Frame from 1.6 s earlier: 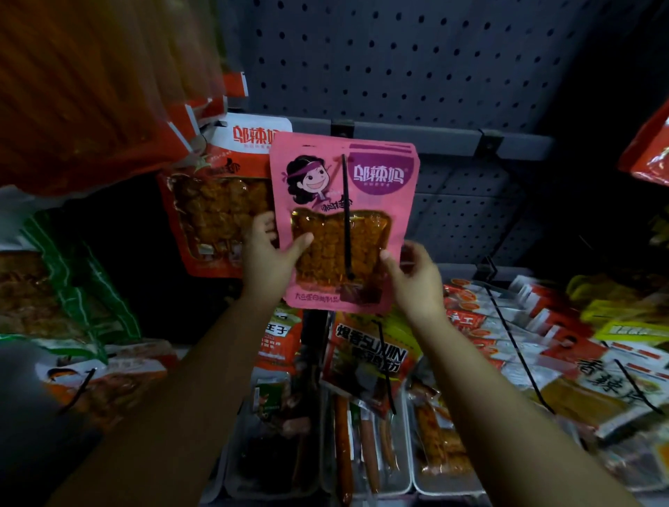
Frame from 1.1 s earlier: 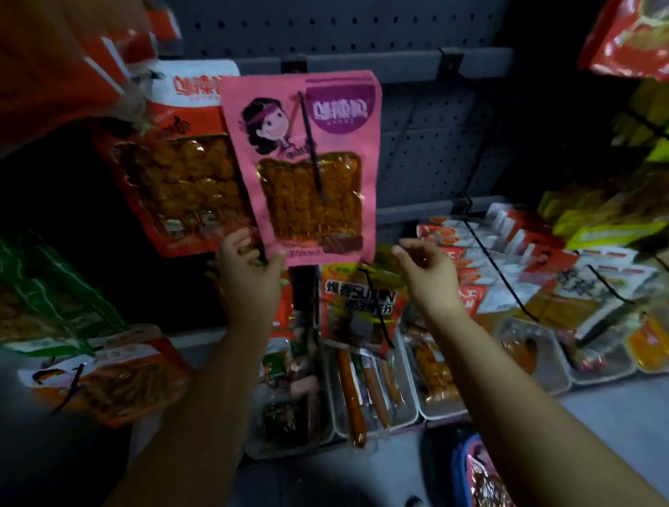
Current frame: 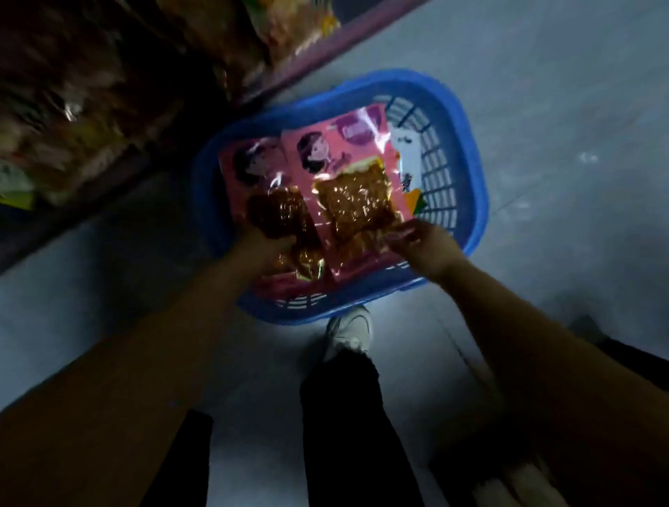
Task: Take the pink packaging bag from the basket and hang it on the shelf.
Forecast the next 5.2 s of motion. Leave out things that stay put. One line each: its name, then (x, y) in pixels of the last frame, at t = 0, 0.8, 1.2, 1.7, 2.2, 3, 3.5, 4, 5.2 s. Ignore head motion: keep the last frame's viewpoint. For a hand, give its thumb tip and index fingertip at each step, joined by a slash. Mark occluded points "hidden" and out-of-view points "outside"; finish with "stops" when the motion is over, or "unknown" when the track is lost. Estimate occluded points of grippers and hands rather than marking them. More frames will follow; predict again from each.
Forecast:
pink snack bag: (270, 214) (277, 216) outside hidden hidden hidden hidden hidden hidden
left hand: (294, 241)/(278, 219) (275, 194)/(271, 187) outside unknown
right hand: (383, 241)/(391, 237) (374, 206)/(378, 195) (275, 234)/(276, 234) unknown

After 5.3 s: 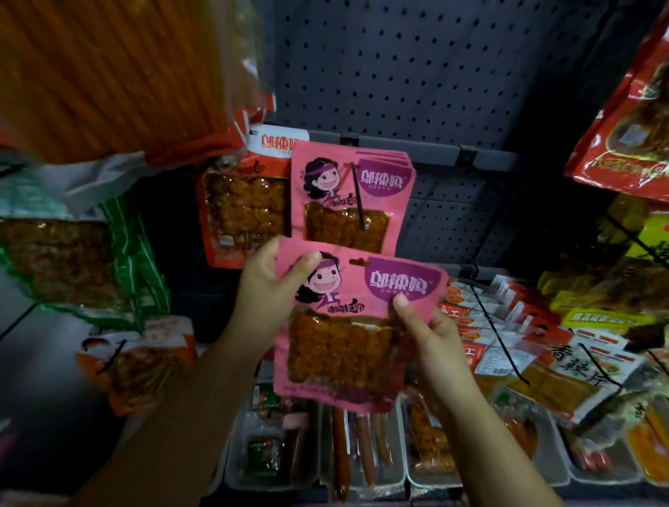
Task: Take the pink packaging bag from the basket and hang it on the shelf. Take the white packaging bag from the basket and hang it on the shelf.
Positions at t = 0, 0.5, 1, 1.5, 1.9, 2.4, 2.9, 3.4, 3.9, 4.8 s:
pink snack bag: (351, 326) (366, 309) (351, 292) (344, 229) (343, 223) (347, 224) (342, 220) stops
left hand: (314, 252)/(315, 249) (314, 216)/(313, 204) (315, 211)/(313, 204) (316, 200)/(310, 190) (313, 206)/(290, 194) (313, 256)/(295, 245) (448, 381)/(450, 370) outside outside outside
right hand: (397, 299)/(380, 300) (427, 249)/(410, 254) (407, 256)/(390, 270) (390, 203)/(385, 222) (386, 217)/(399, 229) (381, 262)/(386, 268) (503, 397)/(500, 398) outside outside outside

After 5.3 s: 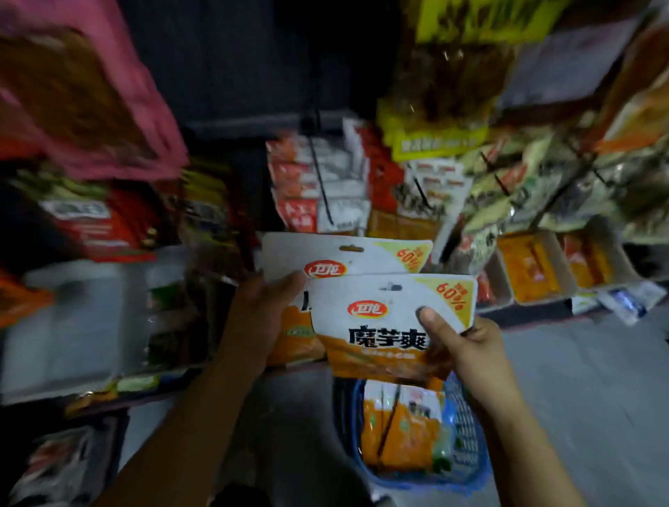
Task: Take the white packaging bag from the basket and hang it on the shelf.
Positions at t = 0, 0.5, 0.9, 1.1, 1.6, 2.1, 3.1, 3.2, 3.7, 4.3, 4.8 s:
white and orange snack bag: (389, 329) (161, 229) (82, 230) (84, 210) (227, 187) (254, 176) (273, 104) (270, 108) (250, 133) (187, 112) (213, 129)
white and orange snack bag: (303, 293) outside hidden hidden outside outside outside outside outside stops
left hand: (302, 278)/(311, 270) outside outside outside outside outside outside outside outside/(158, 6) outside (142, 40)/(140, 15)
right hand: (424, 315)/(418, 322) (167, 163)/(171, 154) (78, 141)/(81, 132) (75, 116)/(109, 122) (271, 95)/(263, 90) (300, 91)/(295, 90) (298, 47)/(296, 44) (296, 50)/(295, 46) (282, 56)/(280, 49) outside (261, 4)/(253, 29)

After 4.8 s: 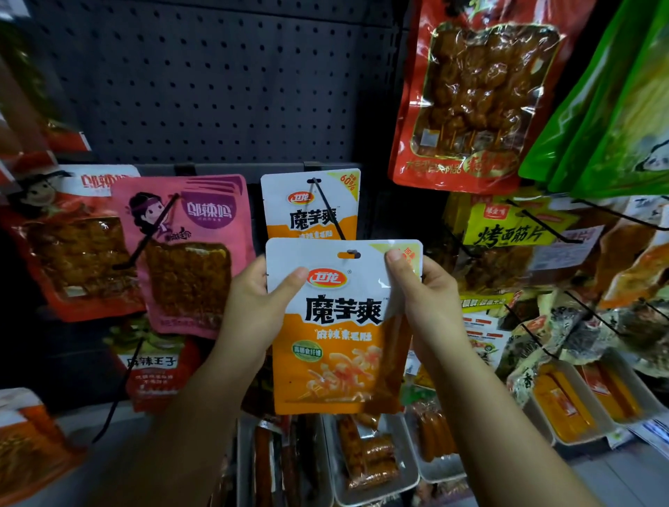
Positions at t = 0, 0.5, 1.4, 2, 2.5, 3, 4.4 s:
white and orange snack bag: (340, 324) (321, 261) (308, 227) (327, 210) stops
white and orange snack bag: hidden hidden hidden outside outside outside (426, 365)
white and orange snack bag: hidden hidden hidden outside outside outside (349, 321)
left hand: (301, 267)/(301, 252) (284, 233)/(283, 231) (286, 251)/(256, 245) (444, 500)/(454, 486) outside outside (291, 258)/(303, 240)
right hand: (391, 252)/(380, 262) (375, 238)/(372, 248) (348, 241)/(361, 237) outside outside outside (468, 318)/(457, 324)

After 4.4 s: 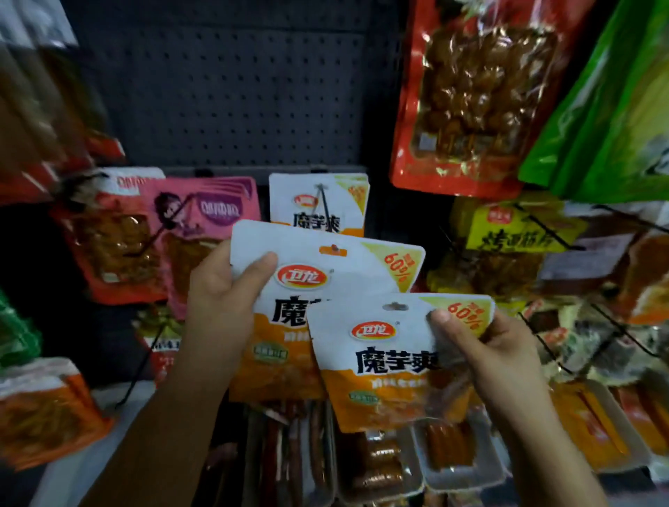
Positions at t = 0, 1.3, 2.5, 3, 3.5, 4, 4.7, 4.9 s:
white and orange snack bag: (397, 361) (357, 342) (347, 269) (330, 305) (323, 308) (322, 306) (326, 249) (323, 238)
white and orange snack bag: (303, 308) (287, 295) (305, 215) (298, 211) (298, 211) (298, 211) (298, 211) hidden
left hand: (273, 253)/(281, 237) (287, 261)/(295, 249) (293, 200)/(283, 204) (303, 272)/(304, 261) (294, 256)/(296, 237) (292, 263)/(294, 249) (288, 221)/(279, 219) (285, 211)/(275, 210)
right hand: (440, 317)/(434, 324) (393, 284)/(390, 291) (366, 223)/(366, 235) (360, 268)/(354, 267) (381, 255)/(372, 259) (371, 261)/(364, 261) (364, 222)/(366, 239) (359, 211)/(360, 224)

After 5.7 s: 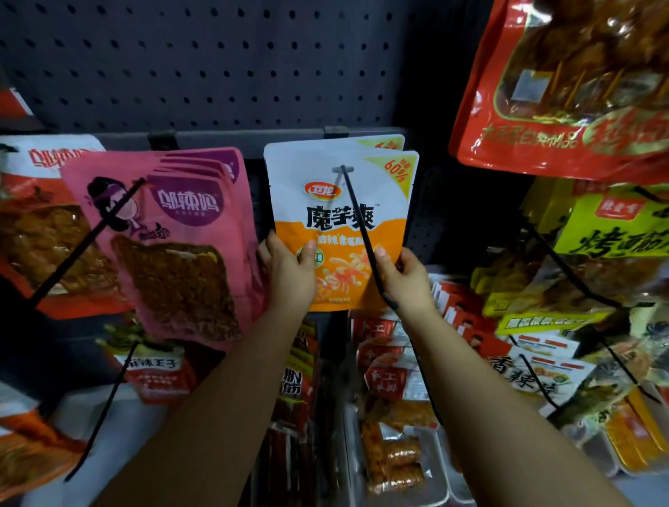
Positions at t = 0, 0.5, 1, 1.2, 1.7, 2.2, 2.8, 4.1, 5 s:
white and orange snack bag: hidden hidden outside outside outside outside outside (461, 486) (411, 403)
white and orange snack bag: hidden hidden hidden hidden outside outside outside (315, 445) (296, 362)
left hand: (307, 237)/(265, 224) (314, 286)/(279, 264) (479, 470)/(499, 463) outside outside outside outside (297, 360)/(329, 345) (299, 289)/(304, 278)
right hand: (379, 247)/(377, 258) (378, 294)/(381, 283) (552, 488)/(553, 476) outside outside outside outside (505, 351)/(505, 377) (456, 308)/(446, 321)

